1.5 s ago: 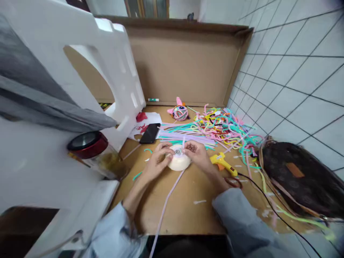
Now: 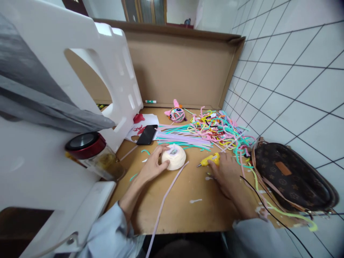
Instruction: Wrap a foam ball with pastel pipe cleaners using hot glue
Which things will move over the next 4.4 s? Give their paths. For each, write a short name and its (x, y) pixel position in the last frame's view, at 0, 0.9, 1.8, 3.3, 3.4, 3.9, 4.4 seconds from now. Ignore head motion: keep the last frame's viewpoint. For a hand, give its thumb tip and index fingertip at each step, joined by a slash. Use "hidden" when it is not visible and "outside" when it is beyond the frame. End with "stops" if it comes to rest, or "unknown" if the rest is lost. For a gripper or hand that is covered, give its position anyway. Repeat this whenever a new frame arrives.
yellow hot glue gun: (211, 160) (206, 138) (193, 144) (188, 145) stops
right hand: (210, 160)/(216, 157) (203, 145)/(210, 142) (194, 149)/(198, 145) (193, 150)/(193, 146) stops

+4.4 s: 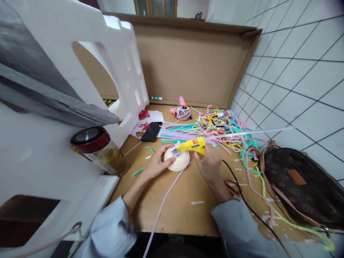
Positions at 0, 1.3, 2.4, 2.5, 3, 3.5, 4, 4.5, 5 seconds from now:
yellow hot glue gun: (194, 145) (209, 155) (214, 161) stops
short lilac pipe cleaner: (176, 147) (176, 147) (182, 153) (181, 153) (181, 153) stops
left hand: (175, 158)/(174, 147) (175, 158)/(174, 148) (175, 159)/(176, 149) (175, 159)/(176, 149) (175, 160)/(175, 150) (171, 150)/(173, 151) (170, 151)/(168, 153) (173, 152)/(168, 153) (173, 152)/(168, 153)
right hand: (198, 151)/(198, 146) (209, 156)/(215, 152) (182, 152)/(182, 156) stops

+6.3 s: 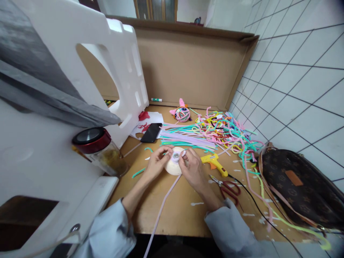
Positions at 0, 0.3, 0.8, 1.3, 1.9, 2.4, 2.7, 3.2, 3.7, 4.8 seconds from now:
left hand: (172, 154)/(172, 155) (171, 153)/(172, 154) (174, 157)/(172, 153) (173, 156)/(177, 154) (171, 157)/(177, 154) (174, 157)/(177, 153) (173, 157)/(177, 149) (175, 157)/(180, 152) (173, 155)/(179, 151) (171, 154)/(176, 150)
right hand: (182, 155)/(182, 161) (182, 155)/(182, 161) (182, 156)/(181, 160) (182, 155)/(182, 161) (182, 155)/(182, 161) (182, 155)/(182, 161) (183, 155)/(182, 161) (183, 155)/(182, 161) (183, 155)/(183, 161) (200, 150)/(197, 148)

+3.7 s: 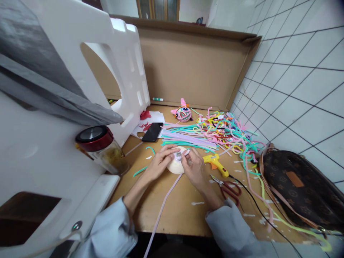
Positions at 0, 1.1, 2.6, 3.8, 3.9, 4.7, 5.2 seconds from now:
yellow hot glue gun: (214, 162) (214, 162) (204, 146) (194, 147) stops
short lilac pipe cleaner: (182, 156) (177, 157) (176, 152) stops
right hand: (185, 154)/(184, 160) (202, 149)/(198, 148) (204, 151)/(210, 142) (198, 151)/(199, 146) stops

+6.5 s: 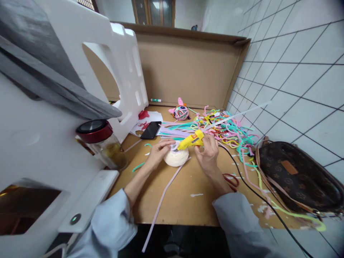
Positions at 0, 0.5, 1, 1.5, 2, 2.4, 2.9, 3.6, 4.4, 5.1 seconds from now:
yellow hot glue gun: (192, 140) (192, 140) (193, 139) (194, 138) (204, 140) (206, 148) (210, 152) stops
short lilac pipe cleaner: (175, 147) (175, 147) (175, 147) (176, 147) (176, 149) (176, 148) (176, 149) (179, 151) stops
right hand: (198, 145)/(197, 140) (198, 145)/(196, 139) (199, 145)/(196, 139) (200, 144)/(198, 139) (204, 145)/(206, 141) (207, 153)/(211, 150) (205, 142)/(203, 137) (182, 151)/(180, 152) (181, 154)/(180, 158) (181, 153)/(180, 157)

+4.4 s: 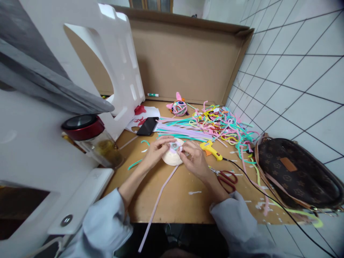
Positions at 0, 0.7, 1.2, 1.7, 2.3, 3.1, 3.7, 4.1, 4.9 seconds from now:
right hand: (178, 151)/(178, 155) (179, 151)/(178, 155) (178, 150)/(177, 154) (177, 150)/(176, 155) (176, 151)/(175, 154) (181, 145)/(182, 147) stops

